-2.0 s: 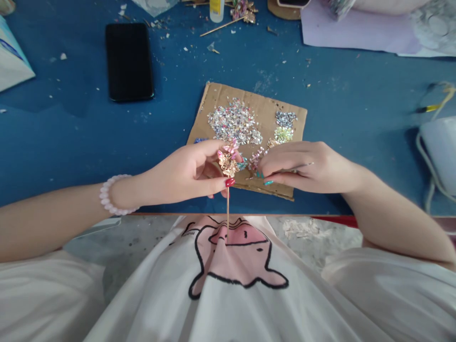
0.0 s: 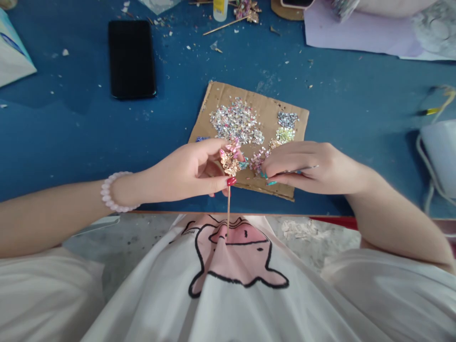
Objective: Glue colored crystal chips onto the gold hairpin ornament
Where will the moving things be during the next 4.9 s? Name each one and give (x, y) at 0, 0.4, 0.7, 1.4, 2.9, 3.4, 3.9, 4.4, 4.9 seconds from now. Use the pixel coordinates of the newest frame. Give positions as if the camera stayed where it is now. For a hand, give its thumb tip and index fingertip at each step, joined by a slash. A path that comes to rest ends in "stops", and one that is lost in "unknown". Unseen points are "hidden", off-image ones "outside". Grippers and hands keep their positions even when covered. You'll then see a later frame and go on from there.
gold hairpin with pink crystal ornament: (230, 166) (230, 166) (230, 166) (230, 167) (239, 195) (240, 197) (239, 197) stops
metal tweezers: (286, 172) (287, 172) (287, 172) (288, 171) hidden (280, 231) (276, 231) (270, 232) (266, 231)
left hand: (234, 179)/(232, 174) (234, 180)/(231, 174) (235, 181)/(231, 175) (233, 181)/(234, 174) (244, 209)/(242, 198) (252, 213)/(247, 203) (250, 213)/(247, 203) (250, 210)/(237, 199) (249, 210)/(235, 198)

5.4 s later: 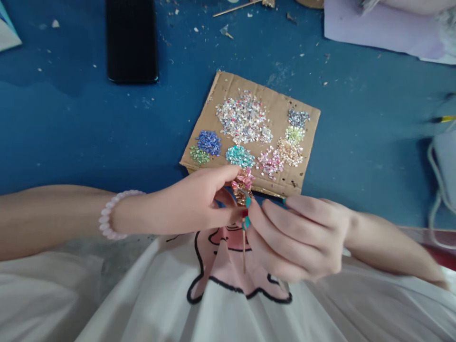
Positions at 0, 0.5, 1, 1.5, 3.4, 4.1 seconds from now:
gold hairpin with pink crystal ornament: (242, 196) (243, 196) (242, 197) (242, 197) (241, 195) (237, 184)
metal tweezers: (272, 237) (276, 244) (273, 239) (272, 240) (387, 161) (299, 155)
left hand: (252, 212)/(240, 199) (255, 212)/(243, 198) (250, 212)/(244, 201) (252, 213)/(242, 201) (244, 210)/(235, 206) (235, 200)/(234, 196)
right hand: (265, 248)/(252, 233) (273, 243)/(252, 237) (269, 230)/(253, 234) (268, 233)/(252, 236) (313, 154)/(315, 154) (278, 159)/(277, 163)

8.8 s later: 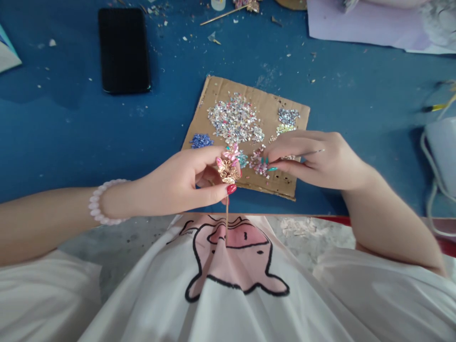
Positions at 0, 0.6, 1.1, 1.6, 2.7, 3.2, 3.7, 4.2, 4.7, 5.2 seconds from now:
gold hairpin with pink crystal ornament: (229, 173) (229, 174) (228, 174) (229, 174) (228, 173) (232, 182) (234, 185) stops
metal tweezers: (289, 158) (289, 158) (290, 159) (288, 157) (308, 162) (309, 200) (301, 206) (294, 212) (297, 214) (299, 215)
left hand: (230, 187)/(228, 184) (229, 185)/(229, 184) (229, 186)/(228, 185) (230, 187)/(228, 186) (230, 190)/(227, 186) (237, 197)/(232, 193) (242, 196)/(238, 189) (239, 197)/(236, 191) (239, 199)/(236, 191) (239, 201)/(240, 190)
right hand: (272, 161)/(268, 166) (271, 161)/(264, 166) (271, 163)/(267, 167) (269, 162)/(263, 166) (275, 166)/(273, 174) (272, 188)/(268, 194) unknown

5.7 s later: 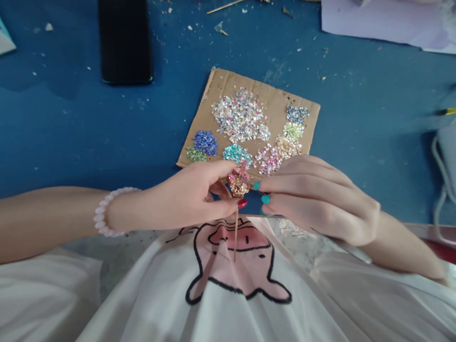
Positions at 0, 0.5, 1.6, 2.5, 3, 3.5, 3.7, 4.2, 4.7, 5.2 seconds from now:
gold hairpin with pink crystal ornament: (239, 188) (239, 189) (239, 189) (238, 188) (234, 181) (229, 169) stops
metal tweezers: (305, 222) (303, 225) (300, 226) (319, 220) (307, 140) (297, 153) (296, 154) (312, 135) (299, 145) (298, 145)
left hand: (242, 203)/(241, 194) (242, 203)/(240, 195) (243, 202)/(240, 195) (241, 203)/(236, 197) (241, 197)/(234, 190) (238, 187)/(233, 178) stops
right hand: (278, 206)/(267, 213) (280, 209)/(268, 213) (277, 212)/(263, 212) (288, 201)/(270, 205) (280, 147)/(281, 147) (278, 156)/(276, 160) (276, 158)/(275, 161) (291, 140)/(287, 143) (283, 149)/(276, 152) (281, 149)/(277, 152)

